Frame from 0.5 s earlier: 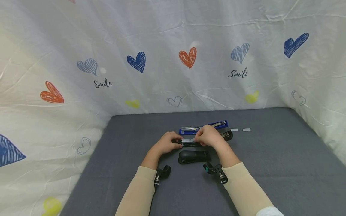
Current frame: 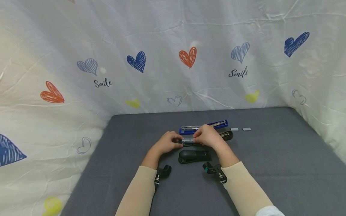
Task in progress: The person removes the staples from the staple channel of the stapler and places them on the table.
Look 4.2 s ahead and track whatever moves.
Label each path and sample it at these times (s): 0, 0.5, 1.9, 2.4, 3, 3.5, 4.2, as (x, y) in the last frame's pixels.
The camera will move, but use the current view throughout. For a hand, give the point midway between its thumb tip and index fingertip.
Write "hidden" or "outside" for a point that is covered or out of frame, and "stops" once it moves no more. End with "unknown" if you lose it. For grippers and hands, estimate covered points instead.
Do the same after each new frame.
silver staple strip: (191, 140) (194, 135) (223, 124) (234, 126) (238, 136) (237, 142) (237, 143)
right hand: (192, 140) (195, 135) (224, 124) (235, 126) (238, 137) (238, 143) (238, 139)

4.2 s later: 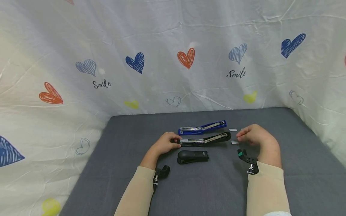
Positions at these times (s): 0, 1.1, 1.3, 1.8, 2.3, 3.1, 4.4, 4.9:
silver staple strip: (184, 140) (184, 140) (184, 140) (184, 140) (184, 140) (183, 140) (184, 134) (195, 126)
right hand: (237, 139) (220, 120) (214, 121) (199, 128) (188, 142) (186, 142) (185, 133) (197, 125)

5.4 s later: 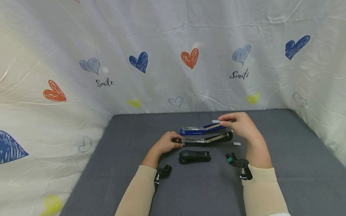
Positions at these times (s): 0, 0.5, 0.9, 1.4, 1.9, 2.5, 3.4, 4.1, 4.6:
silver staple strip: (216, 121) (239, 122) (248, 131) (251, 142) stops
black stapler: (195, 157) (195, 157) (195, 157) (195, 157) (195, 157) (195, 157) (195, 157) (185, 157) (184, 158)
left hand: (182, 143) (182, 143) (182, 143) (182, 143) (182, 143) (182, 143) (182, 143) (182, 143) (177, 152)
right hand: (219, 121) (241, 122) (251, 130) (254, 143) (253, 145) (244, 129) (201, 131) (186, 158) (184, 160)

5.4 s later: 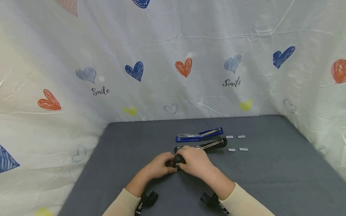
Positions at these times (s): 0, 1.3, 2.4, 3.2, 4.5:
black stapler: (180, 162) (197, 164) (196, 165) (192, 165) (191, 166)
right hand: (177, 161) (215, 157) (208, 154) (189, 168) (188, 160)

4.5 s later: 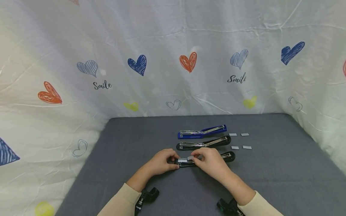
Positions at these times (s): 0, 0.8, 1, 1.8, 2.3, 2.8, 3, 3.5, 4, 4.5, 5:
black stapler: (193, 164) (198, 163) stops
silver staple strip: (191, 158) (201, 146) (207, 144) (231, 142) (238, 151) (236, 161) stops
right hand: (190, 158) (204, 149) (209, 146) (234, 144) (241, 152) (239, 162) (239, 163) (241, 153) (237, 139) (218, 137) (198, 146)

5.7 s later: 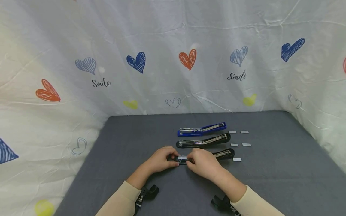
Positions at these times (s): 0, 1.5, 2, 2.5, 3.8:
black stapler: (187, 161) (188, 162) (197, 160) stops
silver staple strip: (183, 158) (183, 155) (193, 148) (211, 142) (248, 155)
right hand: (186, 162) (185, 154) (196, 149) (213, 142) (252, 155)

